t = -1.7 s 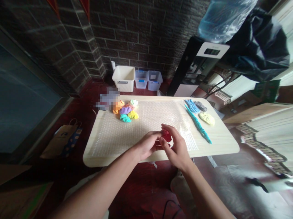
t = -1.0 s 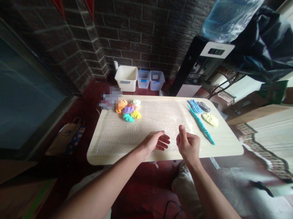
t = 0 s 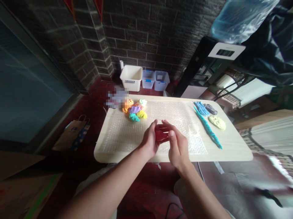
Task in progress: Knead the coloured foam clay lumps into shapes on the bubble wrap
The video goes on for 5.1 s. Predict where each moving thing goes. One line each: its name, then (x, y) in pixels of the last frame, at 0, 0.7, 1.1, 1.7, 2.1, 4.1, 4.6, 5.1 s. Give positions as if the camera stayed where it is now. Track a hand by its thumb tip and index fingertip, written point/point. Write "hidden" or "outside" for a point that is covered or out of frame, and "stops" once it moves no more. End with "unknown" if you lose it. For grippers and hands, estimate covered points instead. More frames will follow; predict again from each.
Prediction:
pink foam clay lump: (162, 135) (166, 141) (170, 146) hidden hidden hidden hidden hidden
left hand: (156, 121)/(166, 125) (165, 126)/(175, 134) (157, 121)/(179, 128) (171, 132)/(173, 137) (161, 123)/(179, 134) unknown
right hand: (169, 131)/(161, 123) (165, 142)/(160, 125) (173, 139)/(158, 130) (162, 136)/(156, 126) (162, 137)/(157, 147) (165, 137)/(157, 127) (170, 145)/(161, 153) (169, 138)/(159, 147)

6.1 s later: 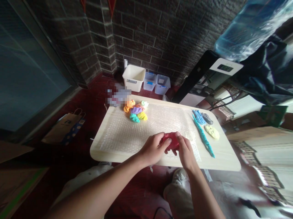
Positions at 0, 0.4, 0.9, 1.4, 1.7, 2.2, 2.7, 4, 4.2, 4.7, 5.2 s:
pink foam clay lump: (171, 141) (172, 143) (171, 150) (173, 152) (172, 150) (172, 153) (177, 153) (177, 143) (176, 144) (172, 146) (159, 141)
left hand: (172, 137)/(171, 144) (180, 141)/(177, 146) (178, 142)/(172, 151) (175, 141)/(169, 150) (175, 138)/(169, 150) (175, 139)/(168, 152) (177, 144)/(169, 155) (178, 140)/(178, 139) (177, 140)/(178, 141) (174, 136)/(174, 139) (161, 132)/(161, 133)
right hand: (175, 132)/(169, 141) (179, 137)/(169, 145) (177, 140)/(174, 154) (177, 140)/(177, 154) (180, 141)/(180, 156) (178, 141)/(178, 157) (180, 142)/(181, 154) (183, 140)/(181, 141) (180, 140)/(177, 142) (174, 142)/(173, 140) (161, 139)/(161, 136)

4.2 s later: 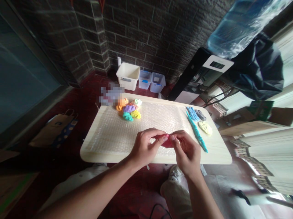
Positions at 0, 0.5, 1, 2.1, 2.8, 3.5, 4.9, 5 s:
pink foam clay lump: (168, 141) (164, 143) (150, 139) (133, 136) (142, 133) (147, 153) (151, 134) (151, 135)
left hand: (169, 137)/(170, 138) (165, 134)/(166, 136) (152, 129)/(153, 131) (137, 134)/(139, 134) (143, 127)/(146, 131) (151, 145)/(151, 149) (153, 129)/(153, 130) (153, 129)/(153, 131)
right hand: (172, 137)/(169, 139) (166, 139)/(166, 137) (152, 137)/(152, 134) unknown

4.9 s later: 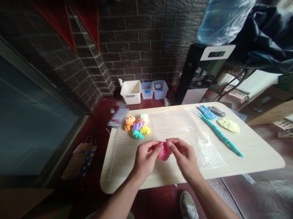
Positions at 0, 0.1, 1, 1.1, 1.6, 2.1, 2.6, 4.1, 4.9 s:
pink foam clay lump: (164, 151) (164, 152) (165, 146) (164, 148) (163, 151) (165, 149) (165, 151) (164, 157) (165, 157)
left hand: (165, 145)/(165, 145) (165, 145)/(166, 146) (167, 148)/(168, 147) (168, 148)/(167, 150) (165, 146)/(166, 150) (166, 146)/(166, 148) (167, 149)/(166, 147) (164, 147)/(162, 158) (167, 149)/(166, 157)
right hand: (167, 142)/(165, 143) (166, 145)/(163, 144) (167, 143)/(165, 142) (166, 145)/(165, 141) (166, 144)/(164, 142) (167, 142)/(166, 142) (166, 144)/(165, 145) (162, 148)/(162, 148) (164, 146)/(166, 149)

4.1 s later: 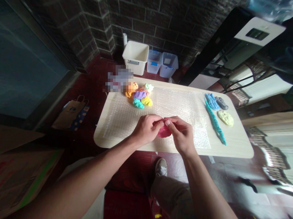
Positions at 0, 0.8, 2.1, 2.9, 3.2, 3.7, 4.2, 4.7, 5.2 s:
pink foam clay lump: (164, 130) (165, 130) (168, 118) (153, 128) (152, 126) (155, 129) (163, 126) stops
left hand: (166, 121)/(161, 130) (169, 123)/(165, 130) (160, 108)/(163, 114) (158, 121)/(163, 121) (157, 111)/(154, 123) (158, 109)/(169, 124) (173, 122)/(169, 126) (170, 119)/(167, 124) (167, 117)/(165, 126)
right hand: (166, 122)/(164, 122) (168, 119)/(168, 124) (169, 122)/(170, 120) (175, 122)/(172, 115) (172, 123)/(166, 119) (167, 124)/(163, 117) (165, 123)/(166, 123) (168, 121)/(162, 115) (168, 123)/(165, 116)

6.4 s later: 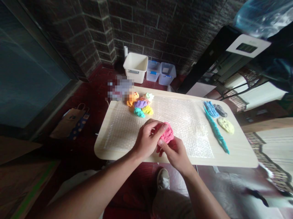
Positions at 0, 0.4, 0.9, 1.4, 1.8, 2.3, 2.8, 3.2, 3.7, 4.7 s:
pink foam clay lump: (167, 133) (168, 136) (164, 127) (165, 136) (167, 134) (170, 132) (169, 134) (168, 130) stops
left hand: (168, 124)/(166, 131) (167, 124)/(163, 136) (164, 125)/(162, 128) (171, 133)/(171, 135) (171, 129)/(170, 134) (170, 126)/(170, 126) (170, 129)/(170, 132) (165, 125)/(164, 123) (162, 133)/(168, 130) (162, 126)/(166, 123)
right hand: (158, 141)/(159, 145) (165, 139)/(164, 149) (167, 134)/(171, 125) (167, 135)/(162, 142) (170, 133)/(164, 137) (179, 130)/(172, 131) (170, 132)/(167, 130) (173, 130)/(170, 126) (167, 133)/(170, 129) (171, 131)/(169, 130)

